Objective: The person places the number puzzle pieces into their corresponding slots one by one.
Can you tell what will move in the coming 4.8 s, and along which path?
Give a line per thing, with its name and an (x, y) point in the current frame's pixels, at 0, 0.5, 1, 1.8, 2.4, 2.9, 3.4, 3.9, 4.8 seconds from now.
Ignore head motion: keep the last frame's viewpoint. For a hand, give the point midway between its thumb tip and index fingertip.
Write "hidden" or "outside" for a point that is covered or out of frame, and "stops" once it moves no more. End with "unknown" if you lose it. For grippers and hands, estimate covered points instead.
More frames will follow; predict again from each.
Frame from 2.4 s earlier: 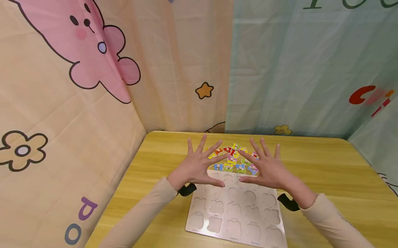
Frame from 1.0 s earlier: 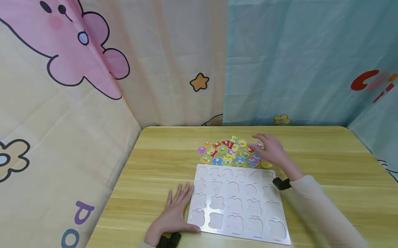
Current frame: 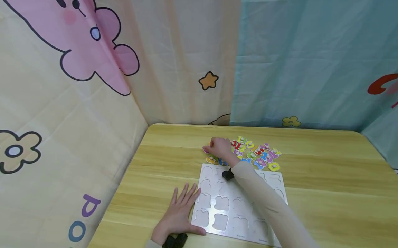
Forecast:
pink number 0 puzzle piece: (205, 150) (206, 155) (206, 161) (206, 170) stops
right hand: (207, 149) (208, 149) (205, 161) (205, 171) (205, 171) (205, 171) (218, 147) (223, 146) (220, 150)

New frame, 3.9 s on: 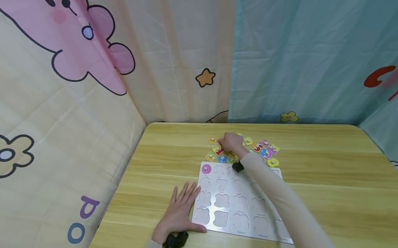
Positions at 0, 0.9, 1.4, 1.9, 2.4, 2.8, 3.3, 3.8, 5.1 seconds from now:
orange number 1 puzzle piece: (220, 142) (219, 145) (218, 164) (218, 167) stops
right hand: (221, 143) (218, 148) (217, 167) (217, 170) (217, 172) (217, 172) (217, 172) (217, 172) (223, 160)

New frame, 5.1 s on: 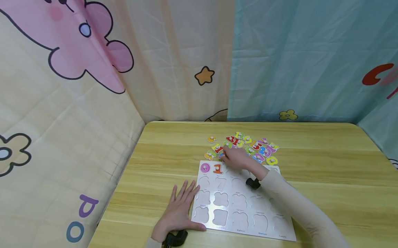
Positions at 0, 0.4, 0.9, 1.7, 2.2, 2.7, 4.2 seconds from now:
blue number 2 puzzle piece: (222, 156) (228, 166) (229, 168) stops
green number 3 puzzle piece: (250, 151) (250, 151) (250, 151) (250, 151) (250, 151) (247, 149) (245, 168)
right hand: (222, 159) (229, 167) (229, 170) (229, 171) (230, 170) (247, 152) (246, 169)

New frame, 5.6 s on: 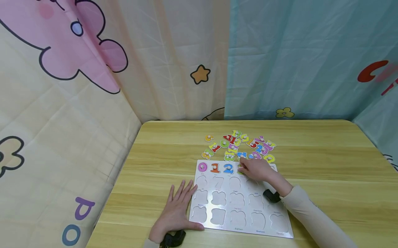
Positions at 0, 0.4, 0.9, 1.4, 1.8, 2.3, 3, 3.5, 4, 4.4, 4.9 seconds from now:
red number 4 puzzle piece: (227, 138) (227, 138) (227, 138) (226, 138) (224, 138) (238, 144) (252, 166) (253, 169) stops
right hand: (241, 171) (240, 171) (228, 141) (226, 138) (225, 139) (237, 148) (253, 168) (254, 172) stops

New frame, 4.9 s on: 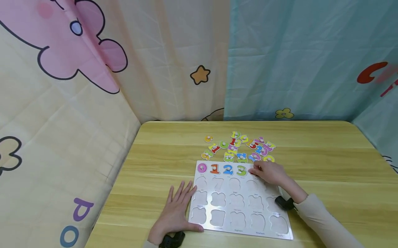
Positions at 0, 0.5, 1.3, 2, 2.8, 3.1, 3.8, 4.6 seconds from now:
yellow number 5 puzzle piece: (244, 138) (244, 138) (244, 138) (244, 138) (244, 138) (243, 139) (243, 137) (265, 168)

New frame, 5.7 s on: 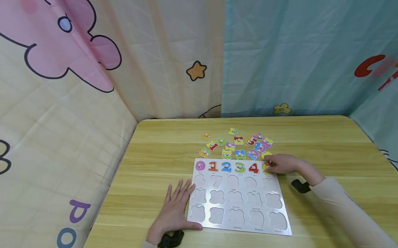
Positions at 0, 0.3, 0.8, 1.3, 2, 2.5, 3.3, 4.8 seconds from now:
green number 6 puzzle piece: (221, 142) (221, 142) (221, 142) (221, 142) (221, 142) (221, 142) (220, 143) (199, 179)
right hand: (267, 170) (267, 170) (267, 171) (267, 171) (268, 171) (251, 157) (220, 142) (198, 181)

